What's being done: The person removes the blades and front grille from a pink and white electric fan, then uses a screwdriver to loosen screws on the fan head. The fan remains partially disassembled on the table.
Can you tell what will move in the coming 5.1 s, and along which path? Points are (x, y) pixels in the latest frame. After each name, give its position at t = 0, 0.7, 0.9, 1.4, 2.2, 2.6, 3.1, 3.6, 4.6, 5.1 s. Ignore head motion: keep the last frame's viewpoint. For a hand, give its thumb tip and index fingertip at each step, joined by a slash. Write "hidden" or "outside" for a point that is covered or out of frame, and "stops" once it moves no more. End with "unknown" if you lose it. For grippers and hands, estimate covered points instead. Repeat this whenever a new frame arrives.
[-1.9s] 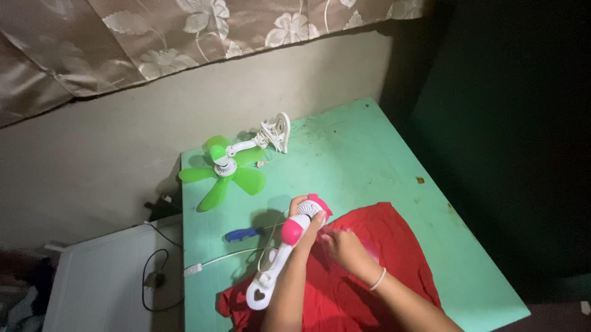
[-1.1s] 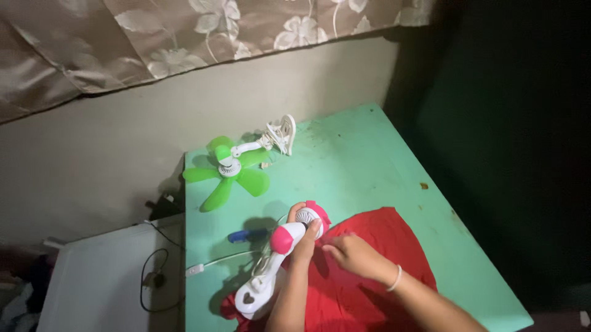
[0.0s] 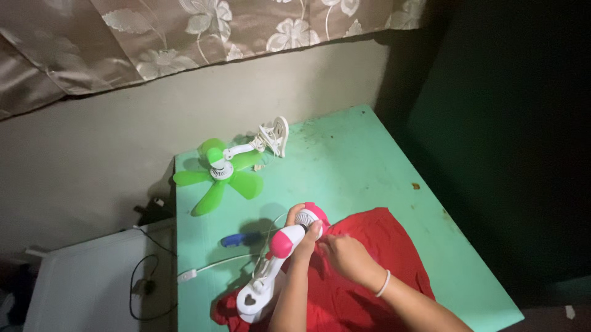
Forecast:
pink and white clip fan: (278, 256) (282, 260) (276, 263) (277, 259) (277, 267) (271, 262) (271, 264) (282, 257) (275, 257) (292, 263)
translucent pink fan blade: (341, 259) (354, 256) (354, 261) (351, 260) (350, 259) (350, 252) (343, 250) (356, 252) (337, 253) (341, 258)
right hand: (321, 246)/(325, 245) (317, 244)/(323, 245) (318, 246)/(324, 246) (323, 236)/(322, 251) (318, 252)/(314, 250) (323, 261)/(325, 259) (322, 259)/(325, 255) (326, 253)/(326, 250) (331, 256)/(335, 256) (325, 241)/(328, 236)

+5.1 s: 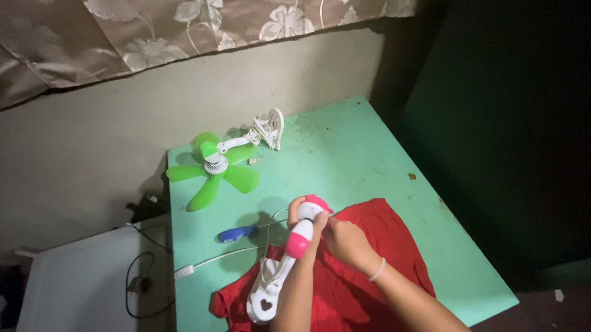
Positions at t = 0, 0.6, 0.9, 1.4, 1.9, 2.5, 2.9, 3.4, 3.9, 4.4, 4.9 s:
pink and white clip fan: (291, 255) (277, 249) (281, 254) (284, 256) (280, 255) (251, 254) (280, 250) (279, 251) (271, 242) (278, 225) (271, 231)
translucent pink fan blade: (340, 250) (340, 252) (354, 243) (356, 243) (355, 245) (340, 251) (355, 251) (349, 249) stops
left hand: (323, 211)/(303, 196) (315, 211)/(302, 199) (315, 212)/(301, 201) (316, 211)/(299, 201) (316, 210)/(302, 200) (288, 207)/(283, 201) (318, 212)/(305, 197) (318, 216)/(304, 199) (293, 210)/(294, 189) (261, 191)/(299, 168) (251, 230)/(249, 226)
right hand: (324, 233)/(327, 229) (318, 238)/(327, 240) (315, 236)/(321, 239) (317, 233)/(320, 236) (318, 234)/(324, 237) (334, 253)/(338, 252) (344, 243)/(355, 238) (340, 225)/(336, 219) (323, 212)/(315, 205) (297, 235)/(306, 180) (274, 232)/(280, 177)

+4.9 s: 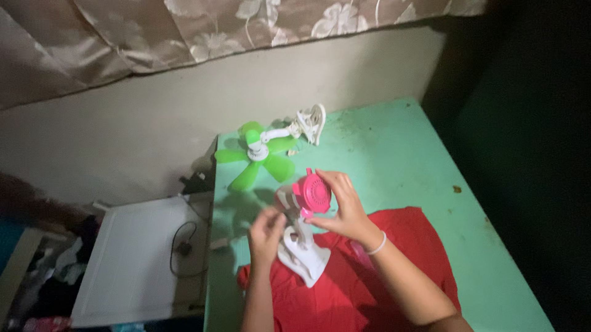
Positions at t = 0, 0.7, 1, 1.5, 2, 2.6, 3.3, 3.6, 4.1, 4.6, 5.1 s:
pink and white clip fan: (301, 221) (286, 216) (286, 218) (301, 205) (333, 196) (335, 198) (330, 207) stops
blue-handled screwdriver: (276, 217) (276, 217) (320, 196) (400, 159) (425, 239) (401, 240) (401, 248) (397, 253) (396, 255) (389, 257) (388, 258)
left hand: (283, 218)/(282, 214) (272, 210)/(285, 207) (277, 217)/(281, 211) (292, 202)/(298, 197) (327, 193)/(333, 183) (328, 193)/(333, 185) (326, 192)/(332, 201) (317, 195)/(335, 208) (309, 201)/(329, 208) (314, 203)/(335, 215) (309, 197)/(330, 204)
right hand: (304, 222)/(316, 170) (285, 229)/(282, 218) (281, 211)/(284, 205) (402, 154)/(416, 147) (428, 246)/(448, 242) (397, 253)/(420, 245) (401, 266)/(423, 256) (396, 270)/(419, 262) (396, 274)/(419, 265) (387, 277)/(406, 268) (385, 278)/(408, 270)

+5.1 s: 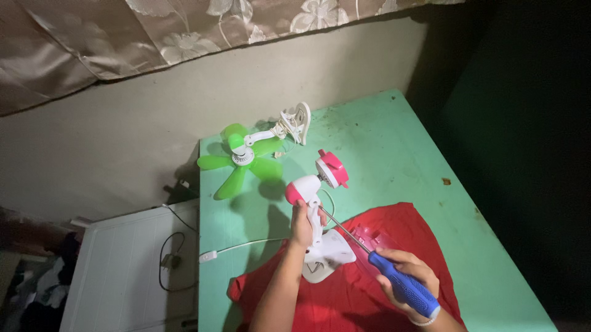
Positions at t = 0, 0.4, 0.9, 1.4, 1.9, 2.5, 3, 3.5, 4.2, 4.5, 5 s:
pink and white clip fan: (313, 210) (315, 210) (315, 209) (317, 209) (316, 209) (311, 205) (306, 200) (311, 200) (311, 204) (309, 206) (310, 210)
blue-handled screwdriver: (377, 260) (372, 257) (368, 259) (369, 261) (366, 262) (345, 248) (312, 254) (320, 254) (324, 258) (360, 242) (379, 236)
left hand: (295, 201)/(318, 206) (298, 201)/(321, 208) (298, 199)/(320, 207) (302, 200)/(322, 207) (301, 199)/(322, 206) (314, 193)/(314, 185) (307, 190)/(304, 183) (318, 193)/(315, 184) (316, 195)/(314, 186) (297, 192)/(311, 188) (292, 193)/(318, 191)
right hand: (377, 278)/(398, 269) (370, 276)/(392, 264) (364, 275)/(387, 266) (366, 279)/(391, 269) (361, 281)/(386, 273) (333, 269)/(350, 246) (362, 330)/(348, 303) outside (329, 295)/(331, 288) (379, 272)/(383, 253) (411, 262)/(414, 239)

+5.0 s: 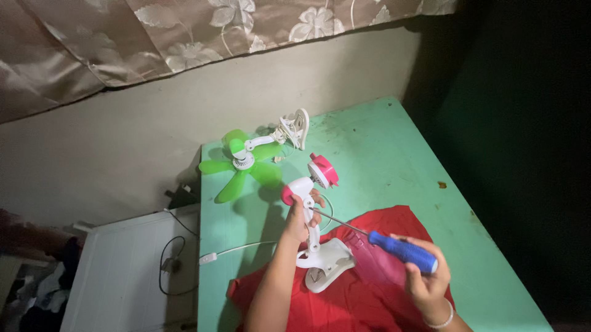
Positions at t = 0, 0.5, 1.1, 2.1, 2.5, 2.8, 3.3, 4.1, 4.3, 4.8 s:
blue-handled screwdriver: (375, 238) (373, 240) (360, 242) (363, 244) (365, 247) (362, 251) (364, 236) (367, 235) (360, 240) (375, 236)
left hand: (290, 197)/(316, 195) (295, 196)/(317, 195) (294, 195)/(313, 196) (305, 198)/(323, 199) (299, 199)/(318, 199) (298, 198)/(318, 198) (304, 199)/(322, 200) (298, 199)/(319, 199) (297, 197)/(320, 200) (302, 205)/(328, 205)
right hand: (406, 262)/(410, 240) (399, 273)/(407, 248) (374, 271)/(393, 251) (378, 275)/(398, 261) (383, 282)/(399, 266) (378, 284)/(395, 269) (381, 272)/(389, 249) (413, 271)/(402, 255) (398, 276)/(389, 270) (416, 269)/(405, 252)

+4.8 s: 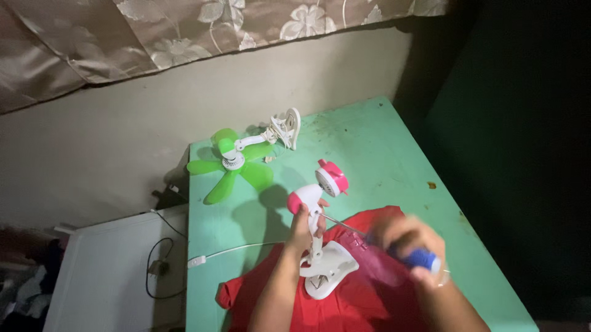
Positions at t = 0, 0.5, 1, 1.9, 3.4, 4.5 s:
blue-handled screwdriver: (372, 239) (369, 249) (370, 248) (382, 248) (384, 261) (365, 273)
left hand: (298, 206)/(324, 206) (298, 201)/(325, 196) (299, 204)/(325, 198) (310, 201)/(324, 202) (311, 206)/(328, 206) (299, 205)/(321, 205)
right hand: (413, 272)/(402, 255) (380, 275)/(383, 252) (383, 276)/(380, 255) (403, 282)/(402, 250) (396, 277)/(401, 271) (374, 279)/(363, 287)

